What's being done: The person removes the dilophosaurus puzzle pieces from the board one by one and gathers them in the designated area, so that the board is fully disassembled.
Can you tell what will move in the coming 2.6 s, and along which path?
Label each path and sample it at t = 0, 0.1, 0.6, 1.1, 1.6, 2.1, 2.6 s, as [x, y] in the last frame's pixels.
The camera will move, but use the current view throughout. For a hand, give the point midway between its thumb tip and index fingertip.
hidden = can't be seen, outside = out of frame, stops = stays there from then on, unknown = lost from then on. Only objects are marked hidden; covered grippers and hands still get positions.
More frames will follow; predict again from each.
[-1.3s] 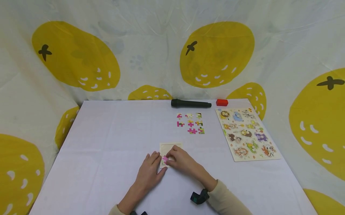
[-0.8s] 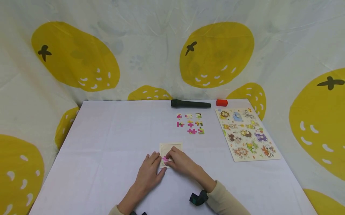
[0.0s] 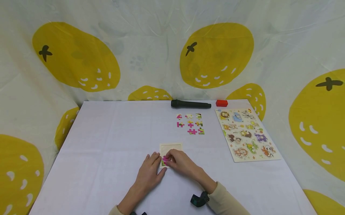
pink and green jigsaw piece: [165, 161] [165, 161] [167, 160] [174, 146] [180, 135] [181, 132] hidden
right hand: [169, 162] [169, 162] [171, 161] [178, 147] [183, 136] [185, 134] unknown

